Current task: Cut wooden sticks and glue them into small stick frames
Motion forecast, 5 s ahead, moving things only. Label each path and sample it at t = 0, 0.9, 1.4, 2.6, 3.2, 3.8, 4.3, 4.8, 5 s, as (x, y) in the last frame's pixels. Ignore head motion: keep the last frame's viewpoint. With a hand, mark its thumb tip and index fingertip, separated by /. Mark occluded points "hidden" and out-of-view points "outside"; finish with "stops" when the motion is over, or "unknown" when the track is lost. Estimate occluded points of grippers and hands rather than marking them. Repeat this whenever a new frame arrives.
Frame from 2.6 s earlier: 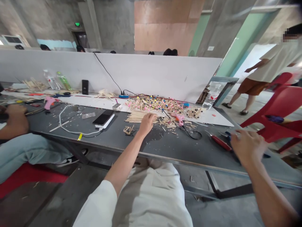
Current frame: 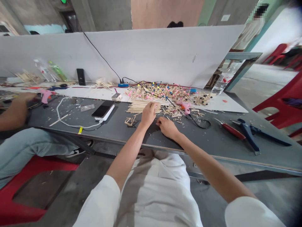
long wooden stick: hidden (156, 107) (159, 121) (171, 120) (174, 121) (172, 122) (152, 111) (150, 107) (151, 107)
left hand: (154, 108)/(159, 105) (157, 110)/(165, 107) (168, 126)/(174, 128) (150, 126)/(152, 126) (152, 113)/(156, 112) (161, 116)/(163, 112) (153, 113)/(157, 112) (150, 108)/(153, 106) (151, 109)/(154, 107)
right hand: (159, 124)/(157, 124) (160, 127)/(160, 131) (176, 128)/(172, 128) (178, 126)/(178, 127) (185, 127)/(183, 128) (186, 128)/(183, 129) (152, 150)/(148, 137) (149, 135)/(144, 128) (161, 121)/(162, 114)

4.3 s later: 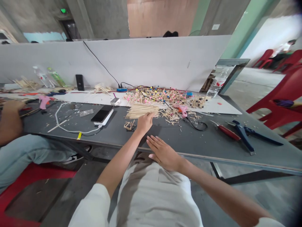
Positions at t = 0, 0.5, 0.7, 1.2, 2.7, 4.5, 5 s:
blue cutting pliers: (247, 133) (247, 133) (247, 133) (247, 133) (249, 119) (204, 100) (175, 99)
long wooden stick: (150, 114) (148, 111) (150, 111) (152, 116) (156, 117) (151, 112) (162, 99)
left hand: (152, 116)/(155, 115) (149, 112)/(152, 110) (149, 112)/(152, 111) (149, 119)/(155, 114) (157, 118)/(159, 117) (152, 112)/(152, 113) (161, 95)/(159, 100)
right hand: (151, 153)/(147, 140) (148, 138)/(143, 131) (159, 124)/(160, 117) (155, 131)/(154, 125) (229, 125)/(235, 122) (192, 105)/(199, 102) (169, 103)/(170, 105)

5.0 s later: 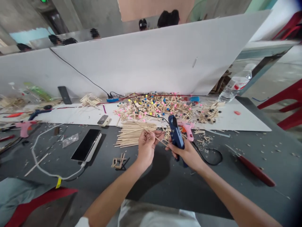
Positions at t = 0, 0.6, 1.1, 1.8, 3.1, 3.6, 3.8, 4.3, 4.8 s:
blue cutting pliers: (176, 137) (188, 133) (172, 143) (172, 145) (171, 145) (171, 145) (171, 146) (174, 142) (177, 141)
long wooden stick: (156, 138) (162, 139) (145, 141) (146, 143) (144, 145) (145, 145) (145, 145) (146, 144) (151, 144)
left hand: (155, 132)/(153, 137) (167, 149)/(170, 143) (152, 140)/(160, 133) (153, 142)/(160, 135) (154, 141)/(160, 137) (155, 142)/(160, 138) (155, 142)/(160, 139) (156, 141)/(160, 139) (160, 143)/(163, 142)
right hand: (168, 144)/(170, 142) (177, 141)/(179, 141) (169, 149)/(169, 151) (168, 151)/(168, 153) (170, 151)/(172, 156) (172, 153)/(173, 157) (172, 154)/(173, 156) (171, 150)/(174, 154) (172, 146)/(175, 153)

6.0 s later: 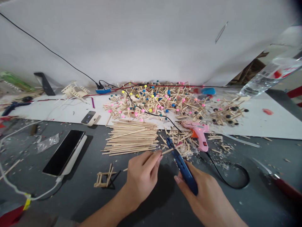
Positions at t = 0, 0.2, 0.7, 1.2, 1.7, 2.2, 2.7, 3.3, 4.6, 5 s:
blue cutting pliers: (183, 166) (180, 168) (177, 168) (177, 168) (177, 168) (176, 169) (176, 167) (177, 169) (174, 164) (174, 165)
right hand: (178, 174)/(176, 168) (177, 175)/(174, 166) (174, 176)/(172, 166) (173, 176)/(171, 168) (172, 175)/(172, 169) (174, 177)/(172, 170) (174, 175)/(173, 171) (175, 178)/(172, 171) (175, 174)/(176, 178) (173, 174)/(176, 177)

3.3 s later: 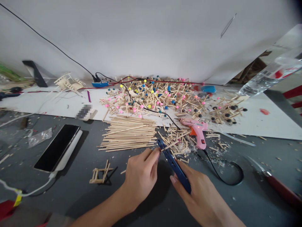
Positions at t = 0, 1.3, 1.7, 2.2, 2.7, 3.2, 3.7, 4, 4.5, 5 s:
long wooden stick: (150, 156) (151, 156) (153, 155) (164, 152) (159, 151) (147, 155) (146, 157) stops
left hand: (154, 156)/(162, 151) (153, 155)/(160, 154) (156, 155)/(161, 156) (161, 153)/(157, 169) (157, 154)/(161, 155) (153, 156)/(159, 151) (153, 156)/(159, 151) (154, 156)/(158, 151) (153, 156)/(159, 152) (155, 157)/(160, 155)
right hand: (174, 175)/(170, 168) (173, 171)/(174, 175) (172, 171)/(174, 174) (174, 176)/(174, 177) (174, 174)/(176, 177) (169, 177)/(169, 174) stops

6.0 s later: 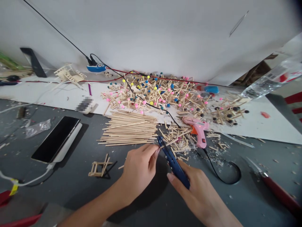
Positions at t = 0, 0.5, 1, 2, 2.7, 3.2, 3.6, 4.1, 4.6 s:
long wooden stick: (150, 153) (147, 153) (147, 154) (147, 155) (146, 154) stops
right hand: (168, 171)/(171, 176) (168, 172)/(168, 169) (169, 171)/(169, 170) (169, 168)/(170, 172) (170, 171)/(170, 173) (169, 170)/(169, 171) (169, 168)/(169, 173) (170, 174)/(170, 176) (169, 171)/(168, 172)

